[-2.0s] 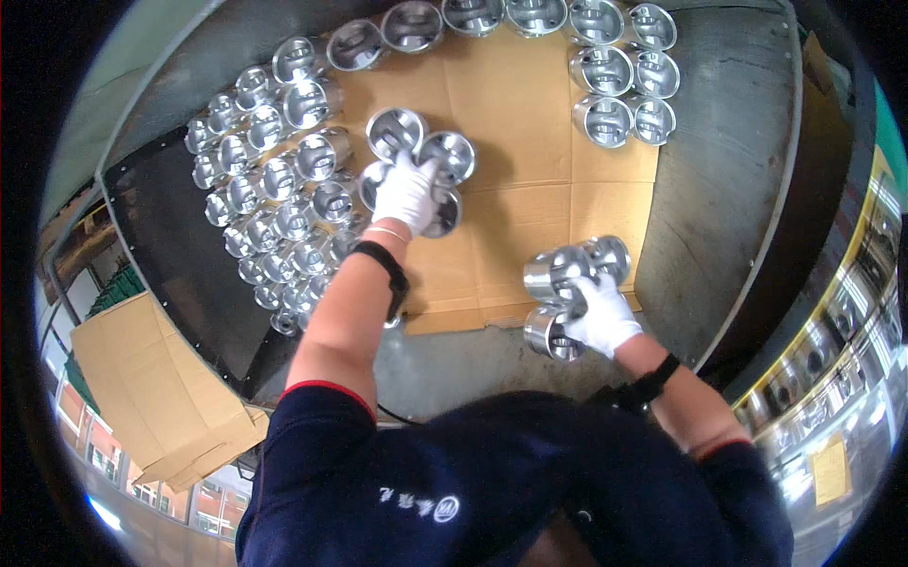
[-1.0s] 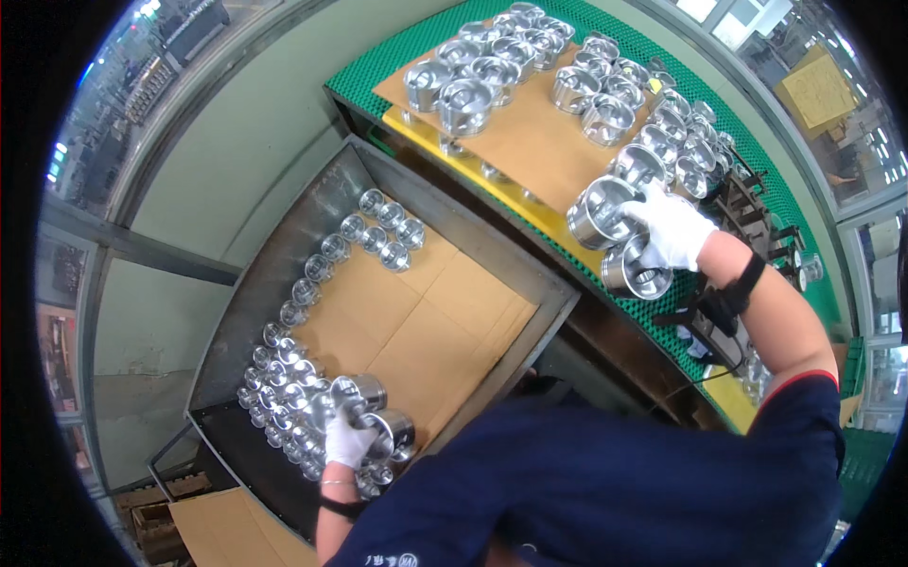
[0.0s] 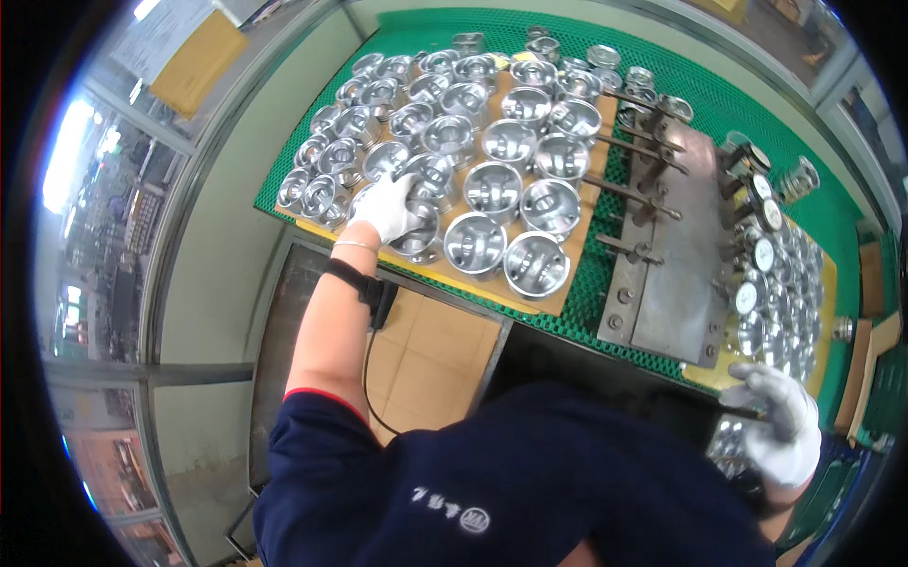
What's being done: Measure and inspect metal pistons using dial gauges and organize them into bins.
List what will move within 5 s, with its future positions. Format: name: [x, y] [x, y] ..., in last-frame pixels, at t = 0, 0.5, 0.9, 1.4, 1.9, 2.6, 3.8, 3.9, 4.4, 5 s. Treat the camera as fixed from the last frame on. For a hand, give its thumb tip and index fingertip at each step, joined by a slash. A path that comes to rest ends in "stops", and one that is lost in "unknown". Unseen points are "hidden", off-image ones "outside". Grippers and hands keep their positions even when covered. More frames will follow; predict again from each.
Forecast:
bunch of four metal pistons: [759, 333] [759, 333] [759, 333] [753, 314] [755, 362] [716, 541] outside outside outside outside
bunch of four metal pistons: [777, 262] [777, 262] [777, 262] [777, 262] [780, 248] [724, 197] outside outside [658, 542] [653, 543]
left hand: [420, 222]/[414, 182] [435, 316]/[430, 280] [487, 398]/[495, 359] [660, 440]/[676, 404] [789, 275]/[785, 242] [736, 215]/[734, 185] outside outside [648, 547]/[653, 546] [656, 533]/[665, 534]
right hand: [742, 439]/[747, 388] [696, 471]/[706, 443] [751, 339]/[774, 302] [730, 306]/[732, 290] [734, 387]/[734, 355] [705, 544]/[721, 539] outside outside outside [636, 555]/[648, 549]

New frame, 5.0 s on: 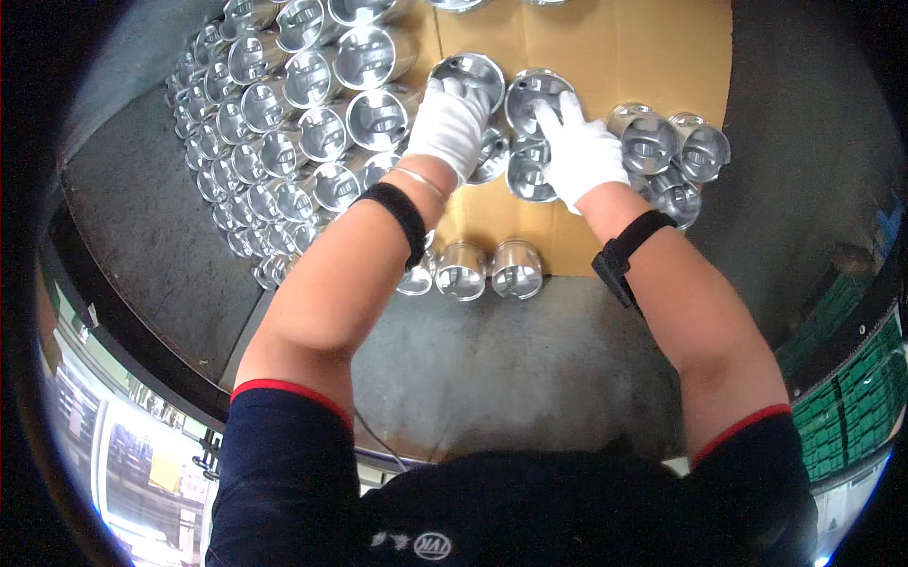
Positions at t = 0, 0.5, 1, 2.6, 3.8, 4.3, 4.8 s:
bunch of four metal pistons: [670, 167] [670, 167] [670, 167] [505, 200] [491, 190] stops
bunch of four metal pistons: [504, 128] [499, 80] [503, 75] [494, 62] stops
left hand: [471, 131]/[476, 83] [462, 85]/[464, 61] [505, 129]/[495, 86] [475, 211]/[482, 174] [305, 424]/[283, 400] [236, 412]/[216, 391] [200, 435]/[187, 427]
right hand: [560, 158]/[545, 108] [551, 100]/[546, 65] [564, 90]/[554, 44] [545, 206]/[546, 187] [679, 320]/[701, 274] [552, 430]/[588, 401] [386, 414]/[386, 378]

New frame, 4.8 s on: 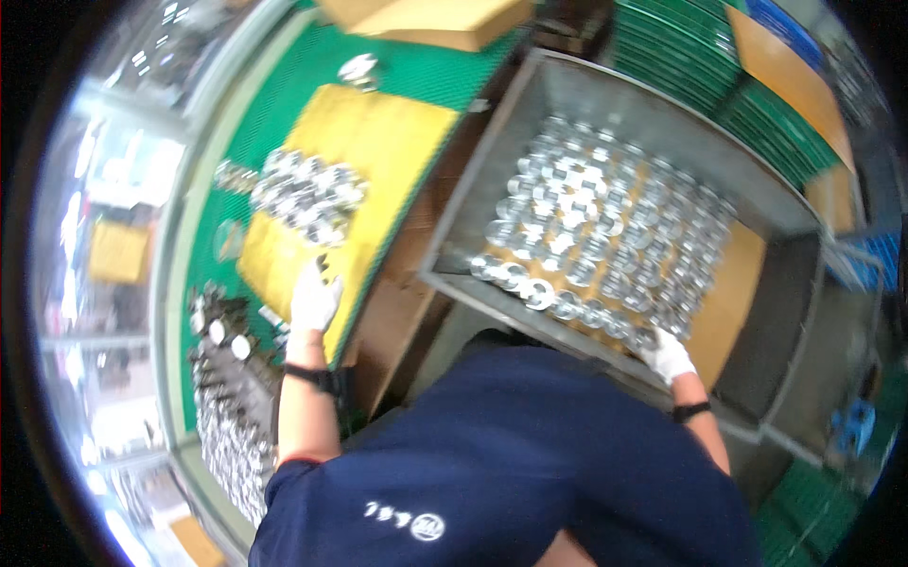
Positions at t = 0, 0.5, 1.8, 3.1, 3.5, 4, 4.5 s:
bunch of four metal pistons: [281, 184] [281, 180] [286, 188] [592, 306] [743, 264] [764, 249] [749, 261]
bunch of four metal pistons: [329, 203] [329, 203] [358, 206] [766, 404] [752, 356] [714, 335] [734, 322]
left hand: [338, 274]/[323, 254] [298, 180]/[277, 176] [305, 189]/[289, 175] [595, 309]/[587, 265] [737, 272]/[726, 250] [755, 265]/[754, 237] [738, 274]/[744, 258]
right hand: [641, 350]/[650, 330] [536, 266]/[532, 231] [359, 225]/[350, 220] [753, 414]/[770, 389] [739, 365]/[744, 348] [700, 341]/[703, 327] [727, 312]/[727, 314]

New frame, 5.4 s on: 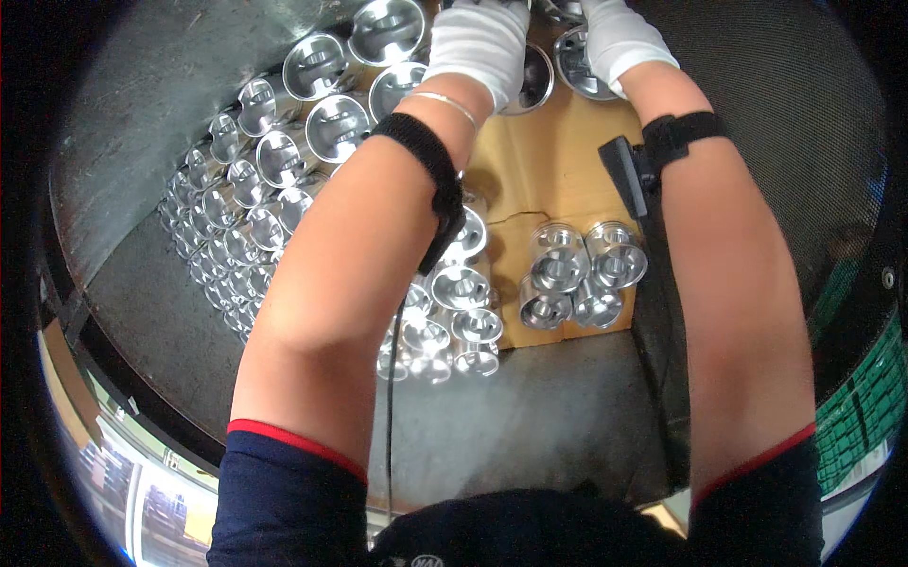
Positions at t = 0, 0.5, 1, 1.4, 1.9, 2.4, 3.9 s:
bunch of four metal pistons: [546, 40] [569, 51] [564, 74] [564, 74] [564, 74] [564, 74] hidden
bunch of four metal pistons: [582, 276] [582, 276] [586, 272] [578, 252] [565, 183] [581, 203] hidden
left hand: [491, 59]/[496, 27] [571, 262]/[576, 237] [562, 281]/[567, 256] [543, 233]/[544, 200] [527, 192]/[528, 153] [437, 428]/[429, 384] [684, 531]/[714, 517]
right hand: [587, 11]/[590, 2] [608, 68]/outside [610, 292]/[616, 257] [618, 272]/[619, 250] [607, 174]/[602, 154] [551, 357]/[559, 306] outside

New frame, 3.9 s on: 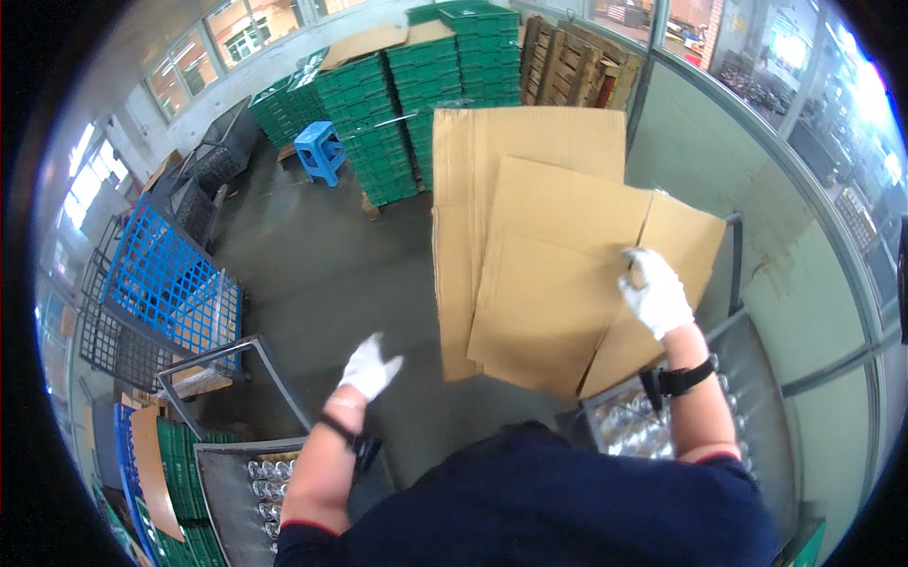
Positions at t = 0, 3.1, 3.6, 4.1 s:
large creased cardboard sheet: [582, 276] hidden hidden outside
right hand: [623, 282]/[627, 256] [192, 487]/[177, 457] [204, 533]/[207, 527] [291, 553]/[293, 550]

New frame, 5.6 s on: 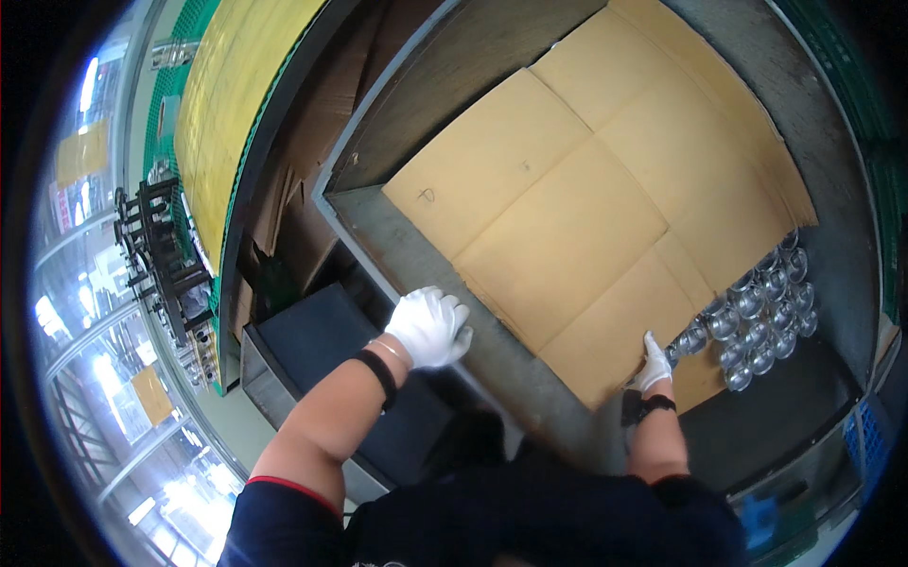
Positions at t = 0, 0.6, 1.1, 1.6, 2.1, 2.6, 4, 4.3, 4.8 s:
large creased cardboard sheet: [617, 191] [601, 186] [614, 174] [615, 170] [617, 177] [618, 180] [630, 173] stops
left hand: [463, 330]/[450, 323] [467, 332]/[454, 326] [458, 337]/[448, 330] [460, 337]/[451, 330] [461, 335]/[452, 329] [463, 336]/[453, 331] [464, 313]/[458, 295] [332, 554]/[344, 548] outside
right hand: [652, 329]/[646, 331] [485, 284]/[475, 248] [544, 251]/[547, 207] [508, 165]/[507, 123] [636, 285]/[686, 276] [660, 299]/[681, 312] [616, 468]/[645, 446] [538, 498]/[567, 479] [414, 417]/[425, 388]

